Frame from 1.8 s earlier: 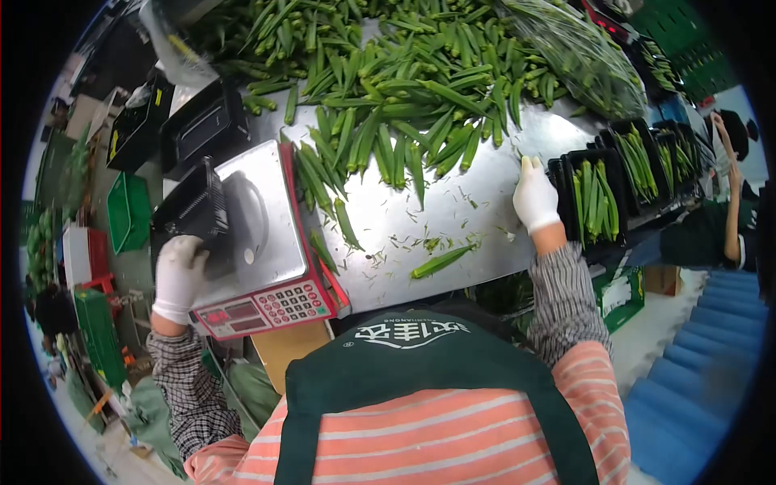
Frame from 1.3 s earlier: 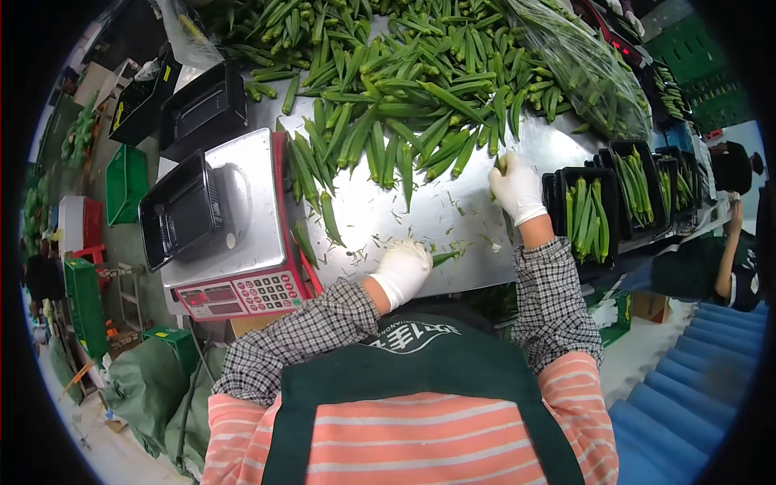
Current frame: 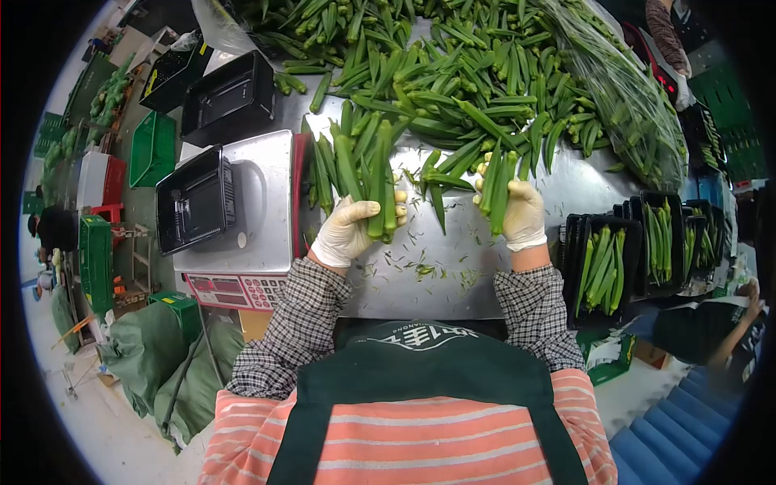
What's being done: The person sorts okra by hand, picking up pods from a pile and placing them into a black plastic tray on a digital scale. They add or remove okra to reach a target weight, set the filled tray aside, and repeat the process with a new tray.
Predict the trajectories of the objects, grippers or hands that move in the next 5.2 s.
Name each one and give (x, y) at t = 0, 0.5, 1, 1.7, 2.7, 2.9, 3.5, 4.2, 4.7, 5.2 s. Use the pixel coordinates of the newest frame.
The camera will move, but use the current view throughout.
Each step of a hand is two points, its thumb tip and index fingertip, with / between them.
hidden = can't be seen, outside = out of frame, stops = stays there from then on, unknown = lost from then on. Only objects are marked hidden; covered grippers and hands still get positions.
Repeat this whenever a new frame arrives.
black plastic tray: (195, 200) (195, 200) (195, 200) (197, 210) (212, 203) stops
bunch of okra pods: (367, 176) (359, 157) (184, 193) (219, 221) stops
bunch of okra pods: (497, 188) (442, 178) (432, 180) (225, 141) (195, 156) (212, 193) (225, 180) stops
large okra pod: hidden hidden hidden (167, 230) (150, 244) (137, 258) (147, 250) (150, 247) (453, 309) hidden
left hand: (379, 206)/(393, 180) (383, 208)/(383, 188) (163, 225)/(162, 189) (150, 224)/(154, 199) (162, 247)/(156, 238) (153, 260)/(144, 250) (161, 256)/(149, 247) (164, 251)/(152, 242) (188, 232)/(171, 198) (248, 317)/(240, 304)
right hand: (507, 178)/(491, 158) (448, 192)/(452, 166) (422, 203)/(439, 168) (188, 191)/(177, 136) (167, 196)/(161, 162) (195, 214)/(184, 186) (177, 215)/(183, 221) (182, 212)/(189, 217) (495, 314)/(487, 307) (371, 158)/(419, 124)

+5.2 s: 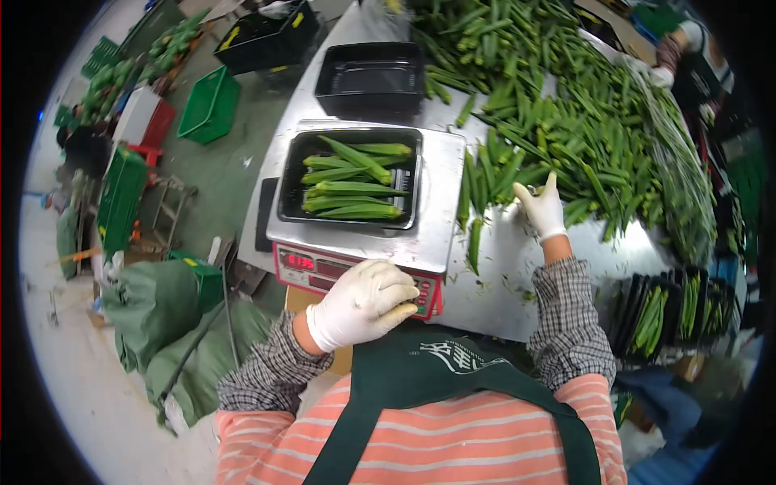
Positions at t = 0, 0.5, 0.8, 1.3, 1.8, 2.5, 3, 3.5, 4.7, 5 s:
black plastic tray: (352, 177) (352, 177) (352, 177) (352, 177) (352, 177) (352, 177) (352, 177) (383, 193) (664, 319) (664, 319)
black plastic tray: (371, 76) (371, 76) (371, 76) (371, 76) (371, 76) (371, 76) (371, 76) (371, 76) (346, 36) (351, 178)
bunch of okra pods: hidden (528, 157) (546, 183) (421, 146) (360, 200) (360, 200) (360, 200) (360, 200) hidden hidden
okra pod: hidden hidden hidden hidden (341, 178) (335, 190) (516, 175) hidden hidden hidden
left hand: (408, 312)/(412, 296) (265, 271)/(260, 262) (267, 252)/(267, 241) (266, 233)/(262, 224) (227, 216)/(222, 207) (299, 205)/(300, 187) (252, 171)/(248, 158) (324, 94)/(329, 82) (319, 77)/(320, 68) (328, 236)/(342, 210)
right hand: (513, 188)/(552, 172) (512, 182)/(531, 147) (544, 189)/(538, 169) (409, 181)/(390, 133) (414, 137)/(416, 116) (384, 179)/(380, 163) (529, 172)/(535, 159) (447, 210)/(452, 225) (667, 374)/(664, 373) (599, 276)/(603, 268)

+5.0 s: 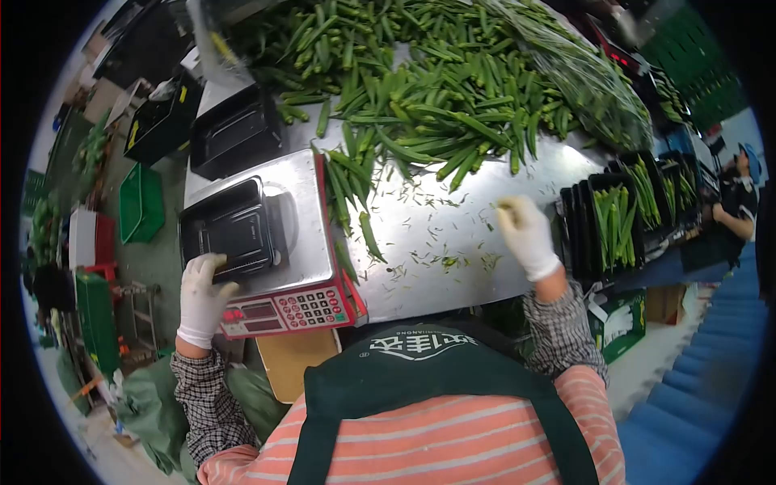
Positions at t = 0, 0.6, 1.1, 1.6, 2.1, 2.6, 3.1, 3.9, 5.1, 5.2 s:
bunch of okra pods: hidden hidden hidden (387, 212) (397, 199) (351, 194) (357, 194) (383, 188) (393, 230) (389, 230)
bunch of okra pods: hidden hidden hidden hidden (477, 135) (487, 167) (472, 157) (450, 188) (465, 188) (451, 186)
left hand: (226, 285)/(223, 261) (400, 264)/(365, 229) (396, 274)/(375, 245) (391, 231)/(362, 209) (402, 214)/(382, 192) (374, 189)/(368, 190) (347, 168)/(351, 164) (385, 196)/(372, 191) (388, 213)/(396, 194) (377, 207)/(394, 187)
right hand: (502, 212)/(502, 202) (341, 174)/(326, 154) (349, 199)/(337, 192) (418, 167)/(403, 162) (475, 164)/(470, 142) (480, 176)/(476, 164) (466, 157)/(460, 153) (463, 189)/(459, 178) (459, 185)/(447, 171) (448, 187)/(430, 172)

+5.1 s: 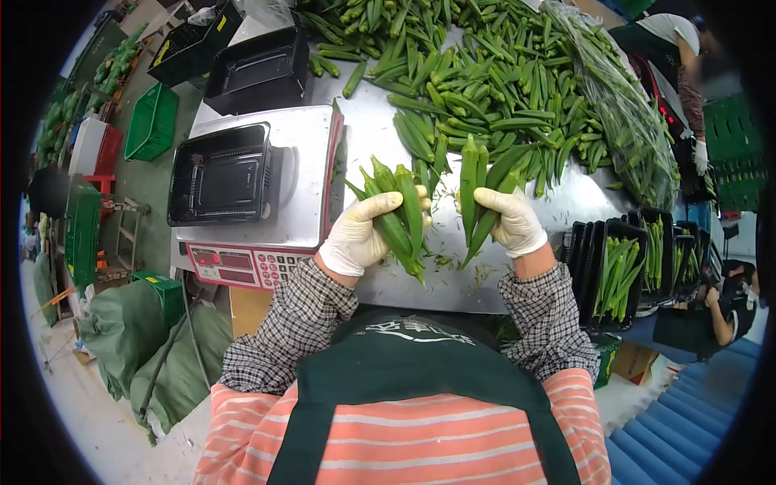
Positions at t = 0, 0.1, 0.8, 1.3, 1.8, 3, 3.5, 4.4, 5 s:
bunch of okra pods: (395, 216) (392, 215) (264, 194) (205, 173) (216, 189) stops
bunch of okra pods: (484, 194) (471, 188) (320, 136) (214, 106) (200, 130) (229, 147) (222, 154) stops
long okra pod: hidden hidden hidden hidden hidden (226, 160) (214, 173) hidden hidden
bunch of okra pods: hidden hidden hidden hidden hidden hidden hidden (415, 138) (397, 129)
left hand: (395, 197)/(408, 179) (385, 188)/(409, 171) (224, 169)/(253, 141) (171, 172)/(174, 167) (164, 155)/(176, 162) (196, 156)/(193, 144) (196, 153)/(198, 133) (248, 208)/(243, 204) (210, 242)/(210, 239)
right hand: (479, 189)/(469, 170) (467, 188)/(452, 166) (292, 141)/(276, 136) (188, 113)/(187, 120) (175, 143)/(177, 138) (247, 160)/(254, 152) (244, 155)/(242, 146) (452, 171)/(459, 175) (402, 141)/(413, 120)

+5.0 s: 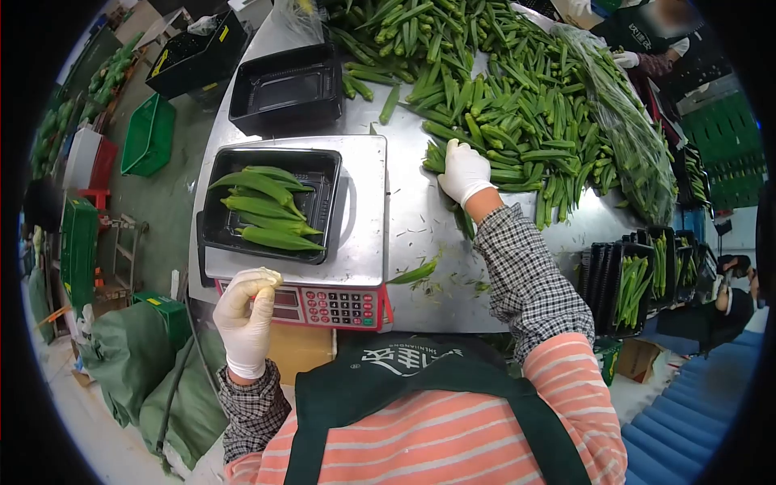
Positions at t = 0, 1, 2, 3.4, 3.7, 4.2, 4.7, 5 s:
black plastic tray: (272, 204) (272, 204) (272, 204) (673, 287) (645, 290) stops
black plastic tray: (286, 89) (286, 89) (286, 89) (286, 89) (286, 89) (286, 89) (296, 85) (305, 76)
bunch of okra pods: (439, 160) (284, 145) (260, 194) hidden hidden hidden hidden hidden
left hand: (273, 289)/(273, 286) (203, 289)/(205, 285) (218, 190)/(224, 173) (473, 153)/(470, 139) (471, 143)/(470, 134) (361, 69)/(351, 49) (307, 81)/(300, 72) (318, 48)/(306, 39)
right hand: (445, 173)/(455, 152) (279, 187)/(280, 158) (306, 242)/(316, 233) (671, 331)/(668, 327) (651, 332)/(640, 339) (663, 342)/(645, 352) (610, 334)/(600, 339) (583, 335)/(576, 335)

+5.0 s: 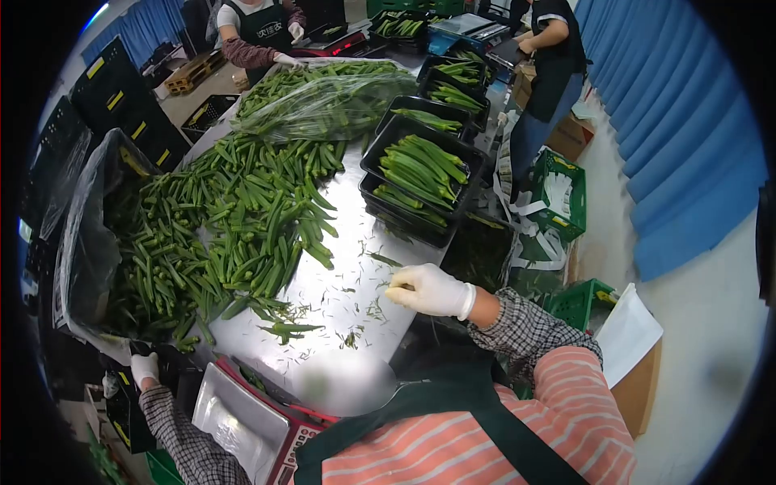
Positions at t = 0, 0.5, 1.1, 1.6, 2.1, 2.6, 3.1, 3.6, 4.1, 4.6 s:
black plastic tray: (423, 167) (423, 167) (427, 159) (437, 137) (447, 121) (452, 108) stops
black plastic tray: (164, 376) (214, 469) hidden hidden hidden (226, 479) stops
stack of okra-filled black trays: (409, 216) (409, 216) (419, 194) (426, 172) (438, 154) (448, 139) stops
pile of loose okra: (228, 236) (228, 236) (228, 236) (228, 236) (228, 236) (228, 236) (228, 236) (228, 236) (252, 230) (255, 235)
left hand: (150, 357)/(142, 359) (237, 474)/(226, 476) (442, 205)/(437, 151) (460, 172)/(453, 134) (469, 147)/(462, 114) (473, 130)/(465, 99) (459, 157)/(447, 117) (350, 242)/(319, 217) (250, 253)/(221, 245) (258, 252)/(231, 242)
right hand: (389, 294)/(396, 295) (375, 257)/(376, 247) (382, 236)/(378, 211) (394, 220)/(391, 201) (406, 197)/(400, 179) (425, 178)/(422, 175) (427, 182)/(421, 167) (418, 187)/(411, 177) (302, 183)/(296, 174) (271, 224)/(264, 202)

